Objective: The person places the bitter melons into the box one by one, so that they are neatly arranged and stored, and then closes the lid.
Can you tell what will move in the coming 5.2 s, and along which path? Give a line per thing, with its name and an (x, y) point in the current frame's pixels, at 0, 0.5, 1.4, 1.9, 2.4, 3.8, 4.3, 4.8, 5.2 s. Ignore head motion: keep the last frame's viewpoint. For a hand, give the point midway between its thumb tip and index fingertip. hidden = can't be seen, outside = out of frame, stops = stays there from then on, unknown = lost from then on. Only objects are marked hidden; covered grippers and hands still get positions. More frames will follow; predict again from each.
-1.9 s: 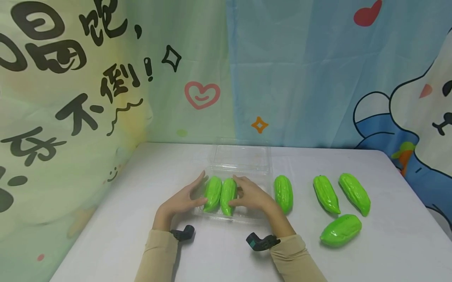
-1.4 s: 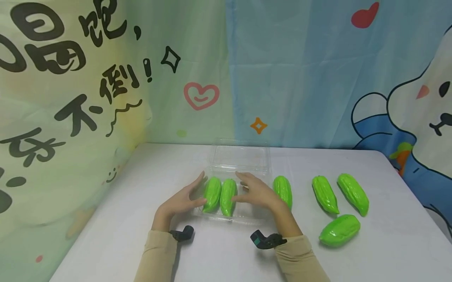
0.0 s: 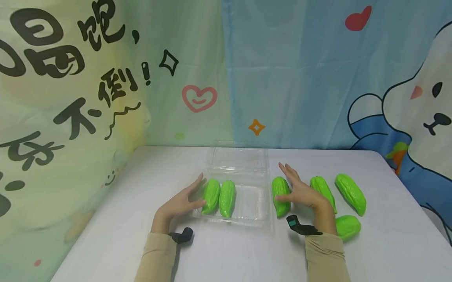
green bitter melon: (281, 196) (281, 196) (281, 196) (281, 196) (281, 195) (281, 193) (283, 191) (282, 188) (281, 185)
right hand: (281, 179) (283, 184) (284, 190) (283, 190) (283, 190) (284, 188) (286, 187) unknown

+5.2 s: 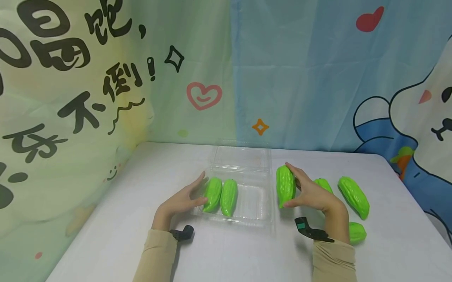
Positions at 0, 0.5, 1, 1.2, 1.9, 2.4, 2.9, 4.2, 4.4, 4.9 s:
green bitter melon: (285, 186) (280, 184) (269, 184) (266, 185) (259, 188) (254, 190) hidden (248, 197) stops
right hand: (287, 182) (283, 180) (272, 181) (268, 182) (261, 185) (256, 187) unknown

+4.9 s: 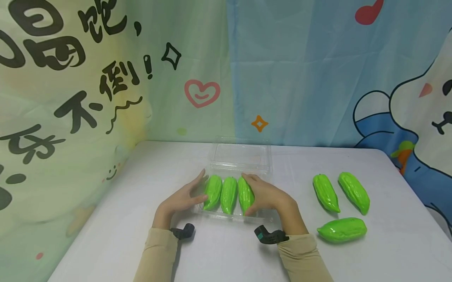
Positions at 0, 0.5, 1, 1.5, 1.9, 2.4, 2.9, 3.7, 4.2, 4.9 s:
right hand: (248, 192) (248, 191) (247, 191) (247, 191) (248, 190) (249, 190) (248, 191) (249, 189) (252, 183) (303, 166)

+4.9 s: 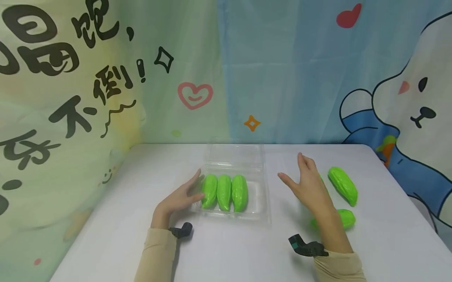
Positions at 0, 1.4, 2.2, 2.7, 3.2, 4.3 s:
green bitter melon: (338, 219) (331, 221) (325, 219) (321, 219) (314, 216) (293, 191)
right hand: (293, 162) (336, 209) (328, 210) (323, 211) (316, 211) (295, 187)

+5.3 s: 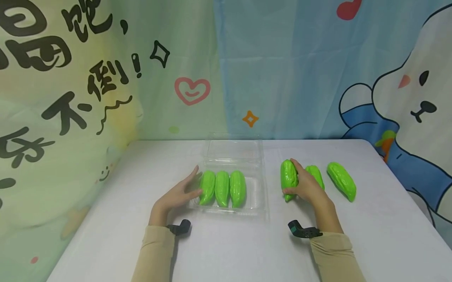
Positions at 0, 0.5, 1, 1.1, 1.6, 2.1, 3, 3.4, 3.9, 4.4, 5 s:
green bitter melon: (289, 179) (289, 179) (289, 179) (289, 179) (287, 174) (283, 170) (273, 170) (270, 171) (267, 171) (264, 172) (260, 174)
right hand: (290, 173) (291, 173) (290, 172) (291, 172) (290, 168) (286, 164) (276, 164) (274, 164) (271, 165) (269, 166) (265, 167)

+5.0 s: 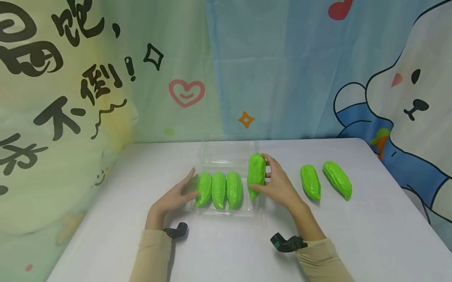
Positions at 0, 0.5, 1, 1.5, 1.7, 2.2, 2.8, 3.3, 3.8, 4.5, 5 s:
green bitter melon: (256, 175) (255, 177) (252, 180) (249, 183) (249, 184) (249, 186) stops
right hand: (260, 168) (259, 169) (256, 172) (253, 176) (252, 177) (251, 179) (251, 181) stops

